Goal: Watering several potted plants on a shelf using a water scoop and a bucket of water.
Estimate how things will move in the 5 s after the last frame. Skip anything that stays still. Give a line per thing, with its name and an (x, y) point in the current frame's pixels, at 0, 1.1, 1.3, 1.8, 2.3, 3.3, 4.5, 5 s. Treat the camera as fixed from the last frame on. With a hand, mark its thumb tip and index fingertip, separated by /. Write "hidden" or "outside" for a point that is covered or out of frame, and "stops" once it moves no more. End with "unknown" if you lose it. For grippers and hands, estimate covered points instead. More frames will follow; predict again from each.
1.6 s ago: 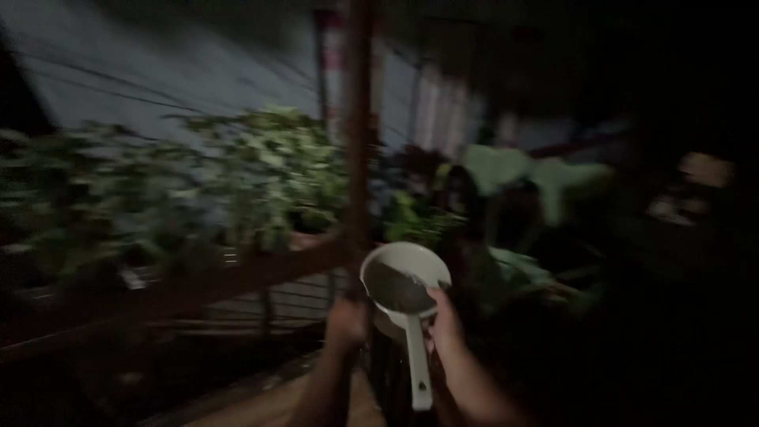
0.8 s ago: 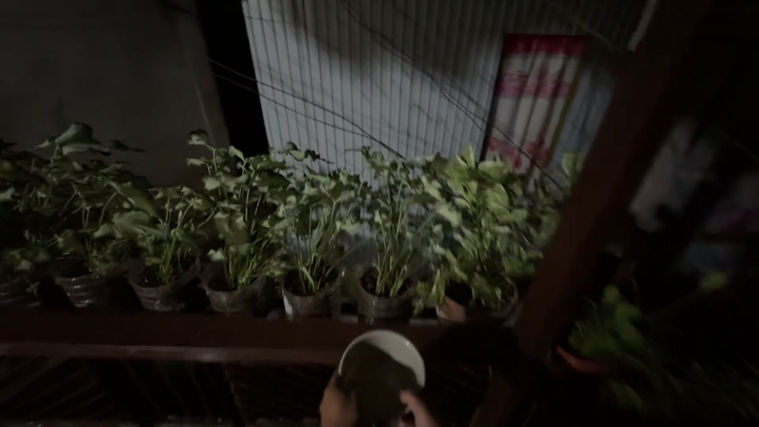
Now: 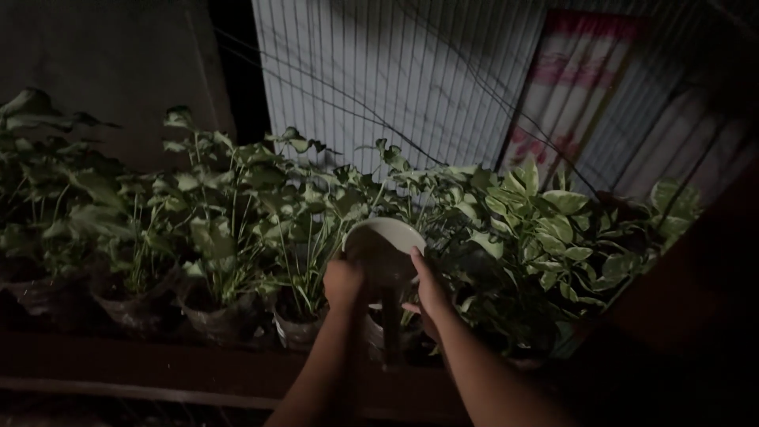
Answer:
white plastic water scoop: (384, 260) (441, 254) (484, 241) (521, 211) (452, 204) (274, 166) (148, 131) (71, 123)
left hand: (357, 261)/(344, 251) (420, 266)/(410, 254) (450, 232)/(439, 227) (465, 231)/(463, 225) (423, 263)/(427, 250) (297, 227)/(311, 214) (192, 181)/(206, 170) (153, 179)/(165, 169)
right hand: (414, 250)/(420, 256) (438, 272)/(471, 249) (469, 253)/(519, 233) (549, 191)/(564, 185) (466, 185)/(477, 172) (281, 146)/(292, 132) (152, 112)/(160, 101) (77, 100)/(85, 88)

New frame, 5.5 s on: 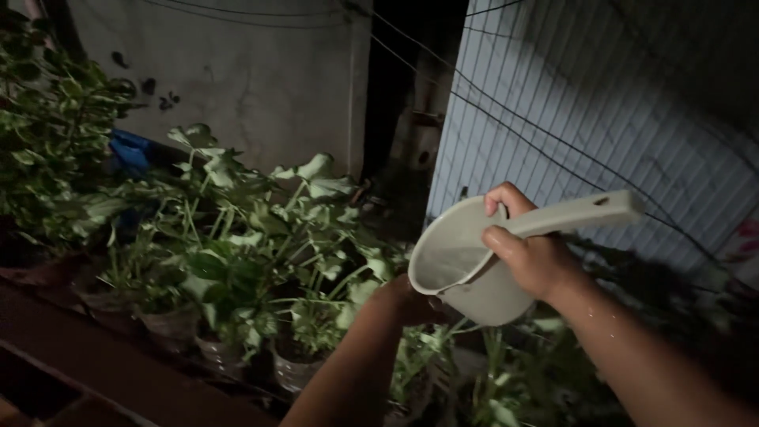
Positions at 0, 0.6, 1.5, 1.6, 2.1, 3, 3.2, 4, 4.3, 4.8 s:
white plastic water scoop: (472, 261) (368, 228) (289, 194) (267, 180) (226, 154) (153, 132) (138, 129) (51, 102) (17, 95) (15, 110)
left hand: (445, 319)/(457, 291) (383, 296)/(397, 273) (328, 266)/(345, 248) (311, 259)/(330, 243) (278, 243)/(300, 216) (202, 207)/(225, 196) (182, 202)/(199, 194) (119, 180)/(143, 166) (93, 175)/(117, 163) (86, 168)/(99, 174)
right hand: (487, 234)/(493, 218) (382, 207)/(392, 192) (302, 172)/(309, 159) (278, 160)/(285, 146) (237, 134)/(243, 120) (160, 116)/(164, 103) (146, 114)/(149, 101) (54, 86)/(59, 73) (22, 79)/(26, 66) (17, 92)/(33, 92)

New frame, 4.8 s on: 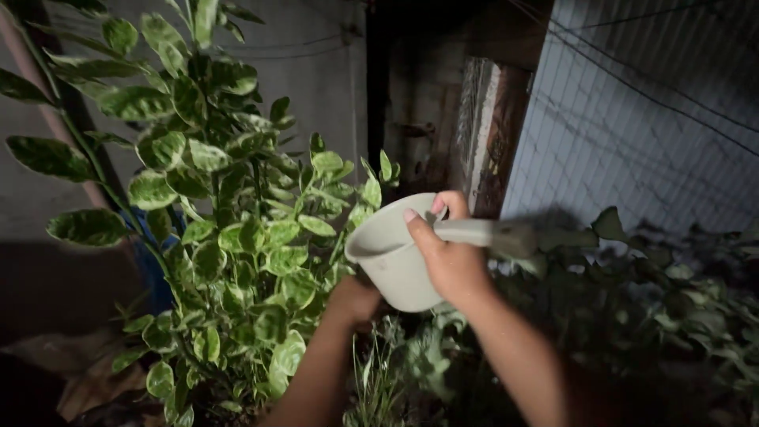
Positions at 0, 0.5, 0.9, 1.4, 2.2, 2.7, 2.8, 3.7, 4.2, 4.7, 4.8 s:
white plastic water scoop: (406, 250) (421, 268) (413, 264) (398, 261) (414, 244) (478, 243) (489, 242) (602, 248) (641, 222) (694, 224) (717, 227)
left hand: (391, 294)/(382, 295) (372, 260)/(395, 276) (389, 258)/(417, 283) (390, 266)/(385, 271) (409, 261)/(410, 252) (480, 273)/(447, 210) (494, 273)/(456, 210) (612, 284)/(552, 216) (649, 259)/(596, 184) (710, 260)/(646, 187) (730, 261)/(672, 187)
right hand: (408, 222)/(431, 217) (405, 255)/(445, 260) (390, 274)/(431, 267) (410, 313)/(412, 277) (432, 326)/(444, 304) (484, 361)/(480, 301) (495, 361)/(492, 311) (576, 365)/(548, 315) (591, 346)/(560, 289) (661, 336)/(614, 274) (672, 339)/(624, 273)

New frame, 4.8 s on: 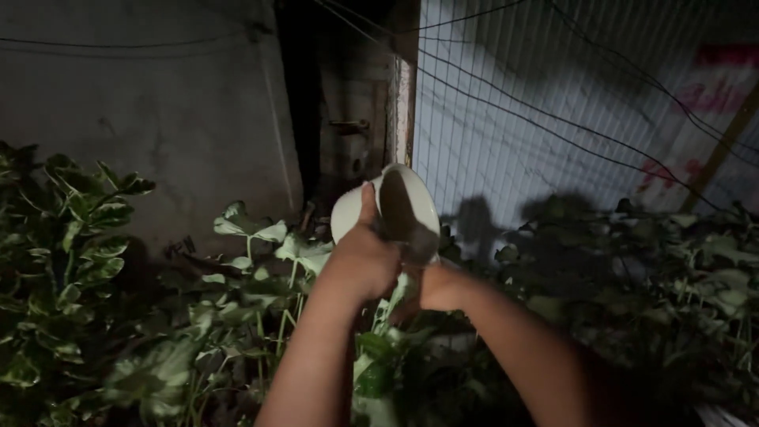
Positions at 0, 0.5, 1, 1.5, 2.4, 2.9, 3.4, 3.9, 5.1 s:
white plastic water scoop: (389, 217) (463, 217) (506, 220) (577, 225) (668, 212) (718, 208) outside outside outside
left hand: (392, 249)/(357, 181) (476, 250)/(427, 185) (519, 252)/(479, 188) (590, 254)/(547, 191) (683, 243)/(640, 182) (739, 237)/(683, 177) outside outside outside
right hand: (394, 325)/(382, 263) (462, 330)/(436, 270) (489, 330)/(466, 271) (542, 325)/(506, 270) (613, 327)/(570, 277) (657, 326)/(600, 278) (724, 319)/(658, 272) (751, 304)/(700, 254) outside

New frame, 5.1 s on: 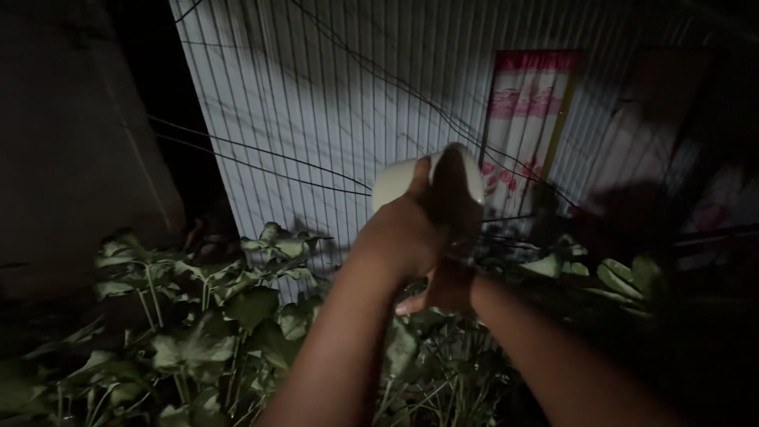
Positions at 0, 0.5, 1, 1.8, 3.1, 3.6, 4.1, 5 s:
white plastic water scoop: (431, 197) (496, 188) (553, 183) (557, 174) outside outside outside outside
left hand: (441, 231)/(413, 155) (506, 213)/(479, 145) (579, 209)/(540, 134) (582, 199)/(526, 125) outside outside outside outside
right hand: (401, 315)/(401, 258) (455, 293)/(453, 256) (512, 278)/(508, 253) (515, 276)/(511, 235) outside outside outside outside

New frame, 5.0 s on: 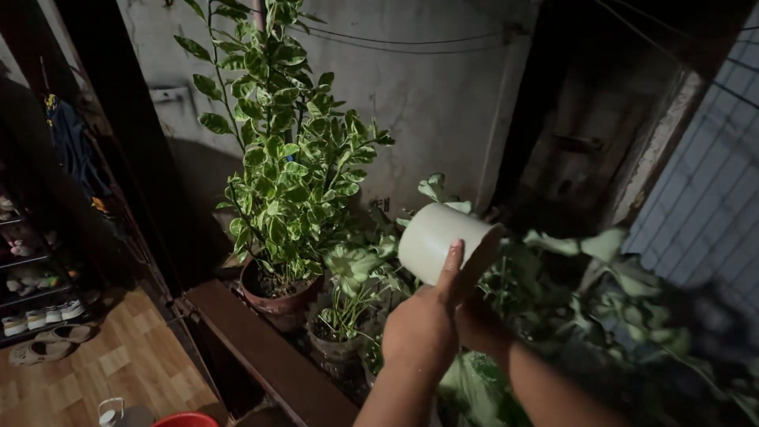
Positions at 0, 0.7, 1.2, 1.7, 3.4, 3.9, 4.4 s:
white plastic water scoop: (448, 247) (340, 243) (326, 241) (252, 284) outside outside outside
left hand: (444, 309)/(456, 241) (338, 273)/(303, 247) (312, 269)/(300, 246) (233, 322)/(222, 294) outside outside outside
right hand: (437, 311)/(451, 285) (399, 350)/(402, 357) (397, 337)/(402, 337) (364, 354)/(374, 356) outside outside outside

